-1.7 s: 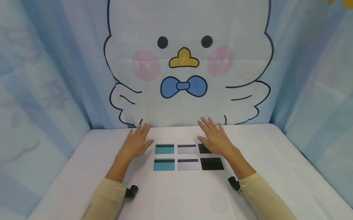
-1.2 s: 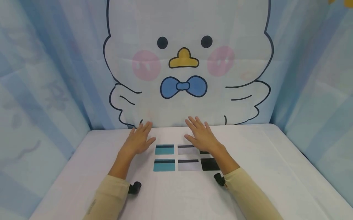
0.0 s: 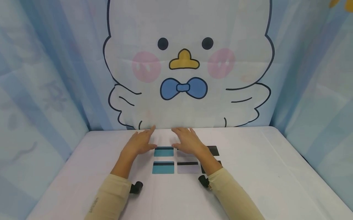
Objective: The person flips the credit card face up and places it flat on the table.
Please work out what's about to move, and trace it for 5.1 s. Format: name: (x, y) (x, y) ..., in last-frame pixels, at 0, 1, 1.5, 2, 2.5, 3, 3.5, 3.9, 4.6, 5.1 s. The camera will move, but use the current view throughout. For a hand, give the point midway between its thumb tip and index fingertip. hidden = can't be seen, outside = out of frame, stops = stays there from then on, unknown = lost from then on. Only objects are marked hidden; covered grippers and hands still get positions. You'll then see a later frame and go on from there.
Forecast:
left hand: (157, 136) (160, 148) (159, 150) stops
right hand: (173, 137) (173, 146) (171, 149) (173, 151) stops

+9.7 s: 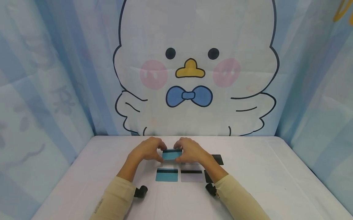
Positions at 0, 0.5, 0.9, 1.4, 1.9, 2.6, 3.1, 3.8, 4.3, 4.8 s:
teal credit card: (172, 155) (173, 154) (174, 154) (174, 154) (175, 153) (176, 150) (176, 150) stops
right hand: (175, 154) (176, 154) (175, 154) (174, 154) (174, 154) (175, 151) (176, 147) (176, 144) (177, 144) (179, 146)

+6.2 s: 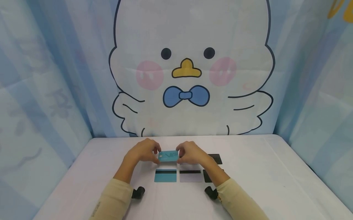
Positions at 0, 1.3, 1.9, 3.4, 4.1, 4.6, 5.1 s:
left hand: (162, 157) (160, 160) (160, 160) (161, 160) (164, 166) (162, 172) (162, 176)
right hand: (178, 156) (176, 159) (177, 159) (175, 162) (175, 168) (175, 173) (175, 175)

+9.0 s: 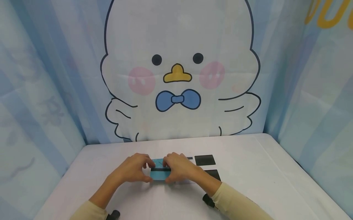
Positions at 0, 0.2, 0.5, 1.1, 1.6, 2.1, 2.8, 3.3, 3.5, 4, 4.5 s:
teal credit card: (161, 174) (160, 174) (160, 174) (160, 174) (161, 173) (161, 172) (161, 167) (160, 165) stops
right hand: (166, 173) (165, 173) (164, 173) (162, 173) (163, 173) (163, 172) (161, 167) (160, 163) (160, 162) stops

